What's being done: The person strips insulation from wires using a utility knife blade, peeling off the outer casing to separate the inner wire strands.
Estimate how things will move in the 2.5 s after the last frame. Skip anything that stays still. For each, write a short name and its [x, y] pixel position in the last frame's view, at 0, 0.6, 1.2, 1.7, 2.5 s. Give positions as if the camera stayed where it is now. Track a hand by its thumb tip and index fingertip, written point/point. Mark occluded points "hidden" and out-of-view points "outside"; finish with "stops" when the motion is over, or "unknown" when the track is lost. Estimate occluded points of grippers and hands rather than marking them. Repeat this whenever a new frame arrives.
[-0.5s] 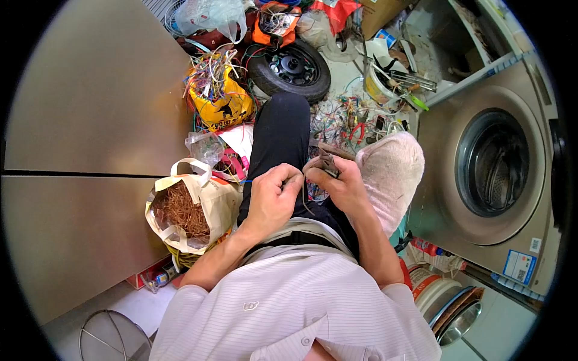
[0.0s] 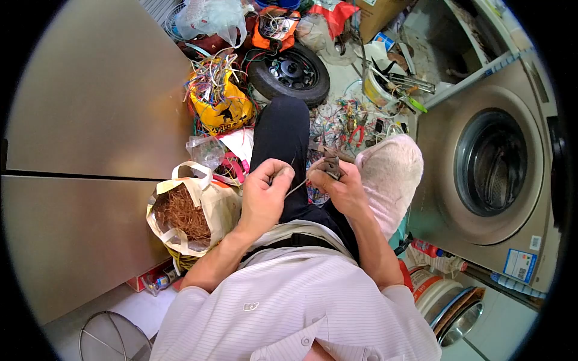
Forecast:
utility knife blade: [331, 166] [325, 160] [260, 114] [286, 177] [312, 172]
thin blue wire: hidden hidden hidden [251, 178] [293, 170]
left hand: [290, 170]/[292, 174] [169, 210]/[171, 214] [165, 213]/[180, 214] [187, 126]/[204, 134] [288, 173]/[291, 168]
right hand: [310, 174]/[311, 176] [303, 165]/[304, 166] [215, 95]/[221, 83] [267, 190]/[262, 187] [320, 170]/[319, 165]

